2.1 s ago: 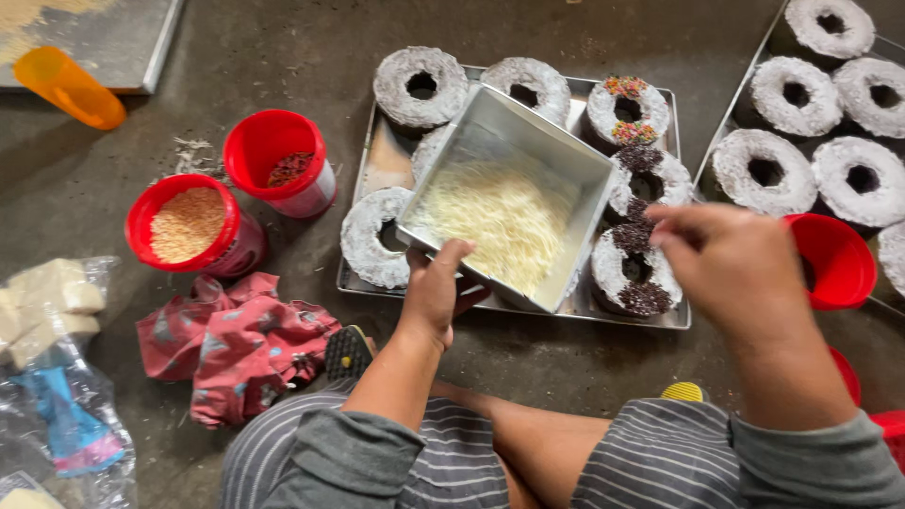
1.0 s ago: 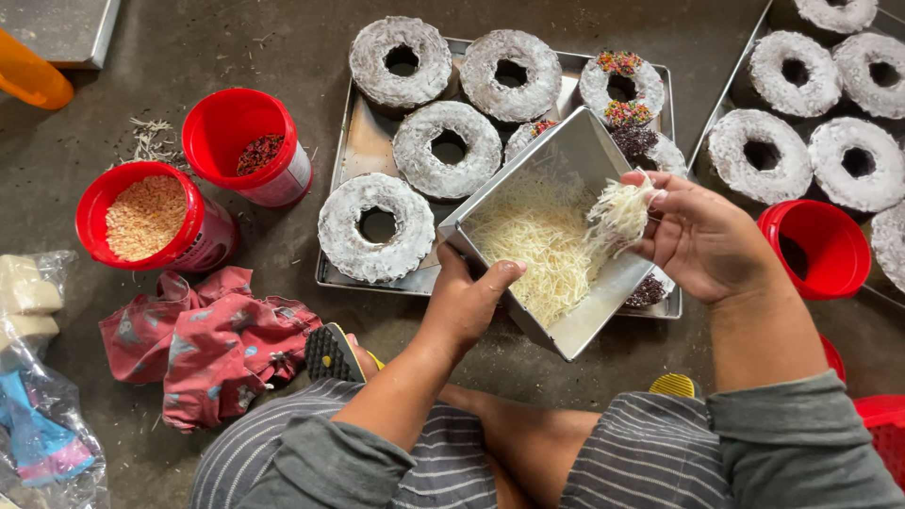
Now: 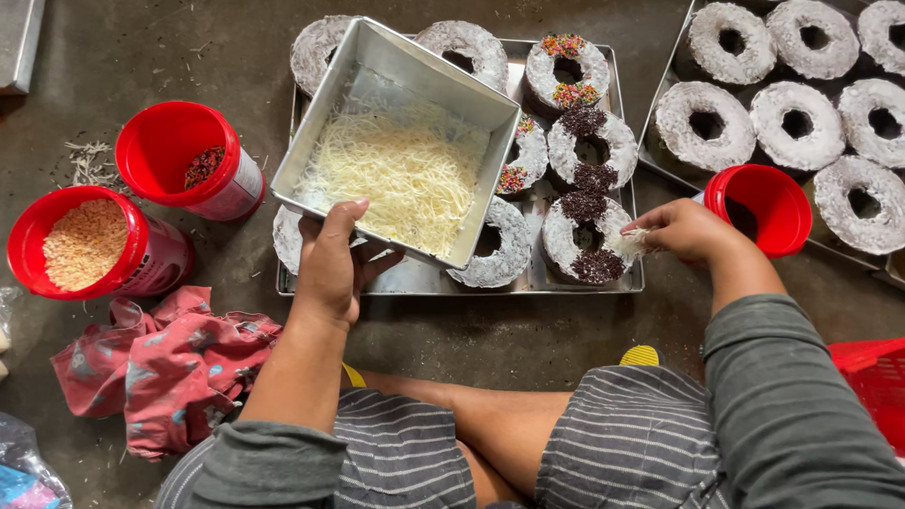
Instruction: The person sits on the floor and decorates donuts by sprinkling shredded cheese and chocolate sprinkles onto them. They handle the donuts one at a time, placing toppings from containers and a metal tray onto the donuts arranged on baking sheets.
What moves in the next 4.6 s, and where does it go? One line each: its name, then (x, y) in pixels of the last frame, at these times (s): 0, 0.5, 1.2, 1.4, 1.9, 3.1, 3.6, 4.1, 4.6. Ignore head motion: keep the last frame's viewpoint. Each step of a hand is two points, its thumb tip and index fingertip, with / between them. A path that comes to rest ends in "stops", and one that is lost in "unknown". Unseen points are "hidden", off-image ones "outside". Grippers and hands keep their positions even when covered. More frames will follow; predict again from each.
square metal tin of shredded cheese: (397, 143) (393, 150) (393, 161) (391, 163) (379, 159) (380, 153) (373, 153) stops
clump of shredded cheese: (631, 242) (622, 248) (615, 248) (616, 247) (606, 240) stops
left hand: (360, 202)/(356, 190) (350, 211)/(343, 197) (351, 222)/(341, 201) (349, 220)/(340, 201) (336, 214)/(329, 197) (339, 210)/(325, 194) (334, 210)/(321, 198) stops
right hand: (647, 244)/(631, 234) (636, 246)/(619, 233) (622, 228)/(611, 219) (627, 223)/(612, 211) (627, 255)/(600, 224) (647, 260)/(617, 235) (650, 276)/(616, 247) stops

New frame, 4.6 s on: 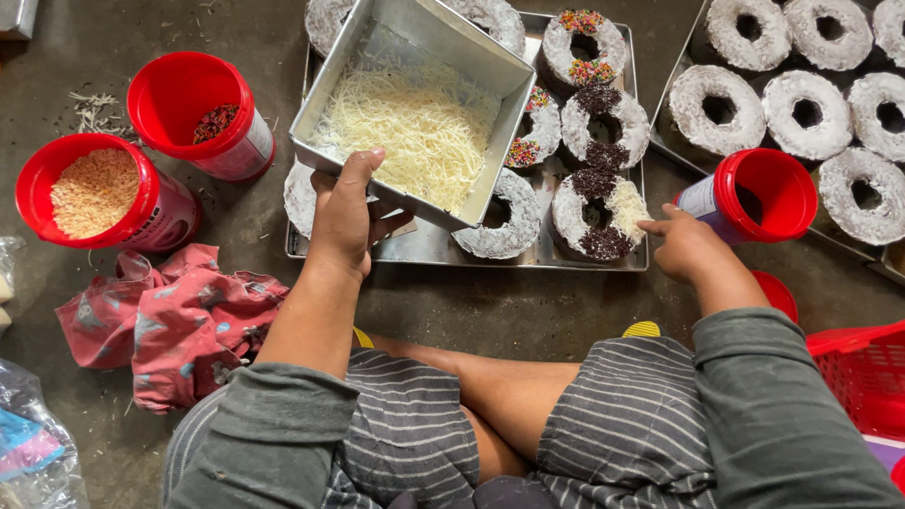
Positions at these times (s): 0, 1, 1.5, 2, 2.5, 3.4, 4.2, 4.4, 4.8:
square metal tin of shredded cheese: (413, 105) (482, 140) (545, 205) (536, 201) (536, 205) (402, 84) (351, 66) stops
clump of shredded cheese: hidden hidden hidden (552, 188) (570, 197) (625, 167) (574, 214) (570, 211) (569, 207)
left hand: (374, 155)/(359, 149) (437, 171)/(409, 166) (502, 222)/(464, 212) (498, 215)/(460, 211) (500, 219)/(460, 210) (362, 134)/(363, 142) (312, 112)/(324, 115) stops
right hand: (666, 250)/(632, 220) (643, 145)/(678, 100) (520, 215)/(515, 197) (570, 189)/(556, 165) (575, 195)/(566, 169) (652, 163)/(637, 147) (583, 204)/(575, 190) (578, 195)/(566, 182) (580, 184)/(572, 173)

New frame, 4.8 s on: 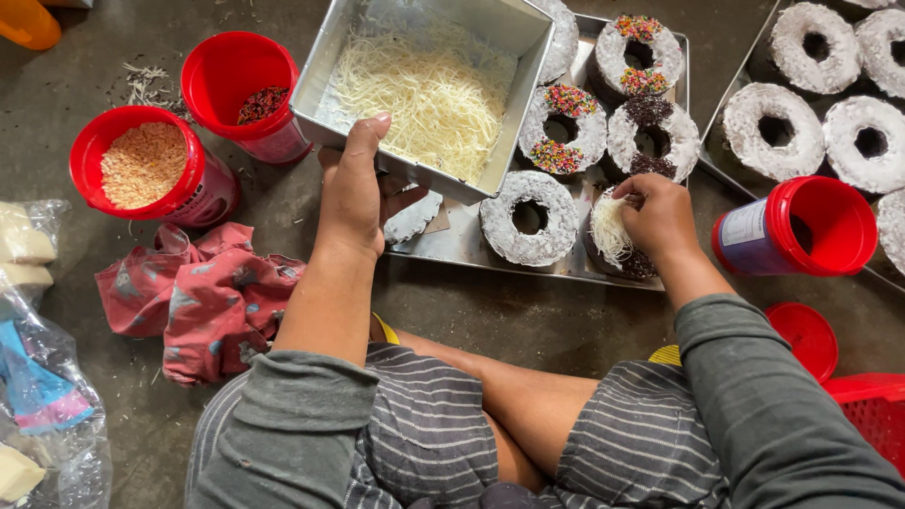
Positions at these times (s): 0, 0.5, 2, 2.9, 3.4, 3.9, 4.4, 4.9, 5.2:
square metal tin of shredded cheese: (421, 78) (418, 80) (420, 86) (420, 89) (420, 89) (418, 84) (418, 85) (469, 103) (550, 171)
left hand: (379, 117)/(388, 121) (373, 120)/(381, 122) (377, 125)/(390, 128) (378, 128)/(387, 130) (377, 125)/(390, 131) (374, 122)/(384, 127) (375, 124)/(383, 130) (423, 138)/(400, 141) (509, 191)/(470, 177)
right hand: (624, 204)/(617, 192) (648, 196)/(631, 178) (645, 259)/(612, 229) (647, 261)/(620, 217) (637, 257)/(602, 216) (641, 267)/(615, 227) (564, 266)/(605, 220) (585, 217)/(628, 160) (603, 198)/(609, 157)

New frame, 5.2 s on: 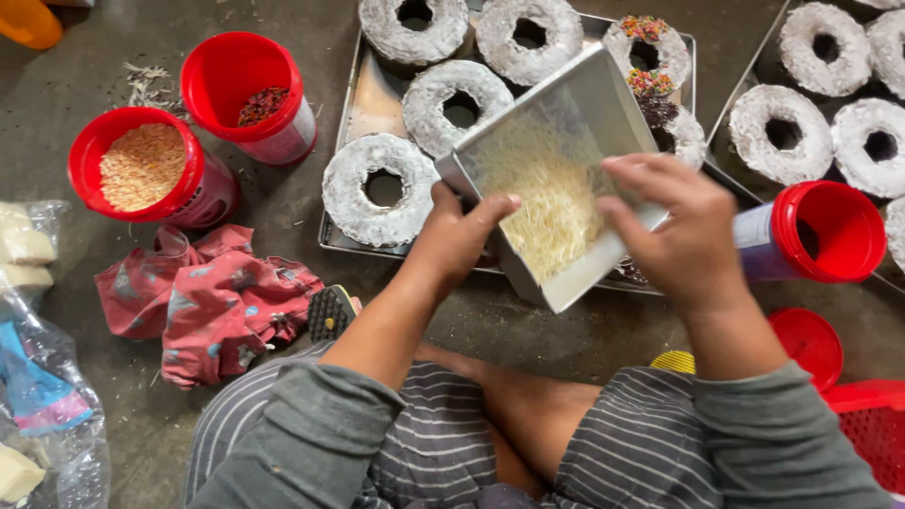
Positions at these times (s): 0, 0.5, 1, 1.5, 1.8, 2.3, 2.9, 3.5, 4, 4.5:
square metal tin of shredded cheese: (553, 177) (563, 198) (558, 193) (557, 184) (507, 101) (463, 60) (449, 55) (445, 55) (447, 57) (453, 60)
clump of shredded cheese: hidden (592, 209) (615, 157) (607, 100) outside (708, 53) (691, 36) (684, 24) stops
left hand: (512, 197)/(472, 182) (523, 217)/(472, 194) (520, 210)/(472, 195) (514, 196)/(467, 183) (457, 140)/(429, 127) (421, 115)/(406, 96) (406, 109)/(409, 100) (403, 107)/(408, 101) (406, 109)/(405, 100) (410, 111)/(405, 99)
right hand: (607, 206)/(614, 164) (599, 222)/(594, 202) (608, 207)/(602, 185) (613, 187)/(602, 168) (761, 52)/(748, 37) (700, 145)/(686, 135) (690, 118)/(681, 107) (707, 83)/(696, 69) (676, 135)/(685, 103) (681, 123)/(679, 95)

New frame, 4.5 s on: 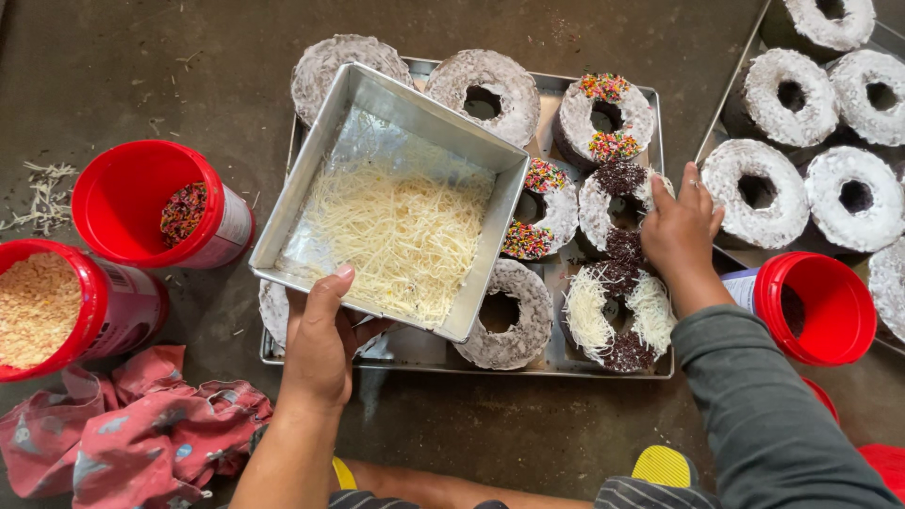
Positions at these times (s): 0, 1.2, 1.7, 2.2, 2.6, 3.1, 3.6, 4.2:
square metal tin of shredded cheese: (390, 199) (386, 202) (404, 212) (505, 283) (503, 282) (479, 261) (467, 259) (467, 258)
small pinch of shredded cheese: hidden hidden hidden hidden (568, 253) (763, 186) (664, 215) hidden
left hand: (340, 274)/(339, 241) (338, 277)/(346, 247) (355, 283)/(345, 250) (446, 325)/(417, 285) (447, 325)/(418, 283) (422, 313)/(396, 279) (411, 312)/(389, 280) (414, 310)/(388, 279)
right hand: (655, 211)/(650, 178) (683, 260)/(662, 227) (680, 269)/(667, 234) (507, 304)/(500, 275) (606, 242)/(591, 227) (793, 179)/(788, 170) (674, 223)/(672, 212) (684, 250)/(669, 218)

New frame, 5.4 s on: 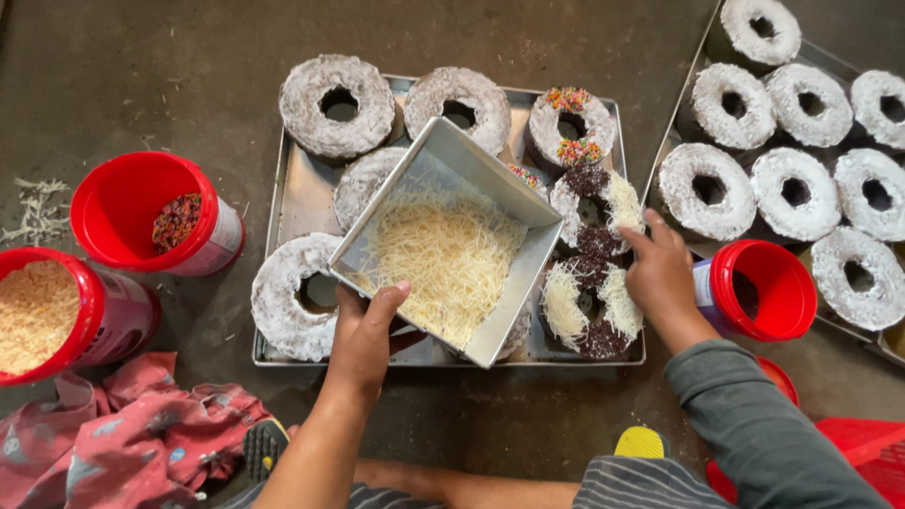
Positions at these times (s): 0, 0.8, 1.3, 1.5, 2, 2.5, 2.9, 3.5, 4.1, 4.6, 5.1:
square metal tin of shredded cheese: (447, 240) (449, 242) (449, 244) (450, 245) (450, 243) (439, 234) (439, 235) (438, 236) (437, 238) (441, 239) (465, 246)
right hand: (641, 262)/(622, 232) (640, 245)/(630, 212) (637, 236)/(636, 205) (618, 226)/(629, 193) (610, 199)/(613, 168) (656, 228)/(634, 198) (654, 270)/(632, 233) (647, 277)/(620, 249) (648, 272)/(630, 237) (611, 241)/(631, 208) (613, 191)/(632, 144)

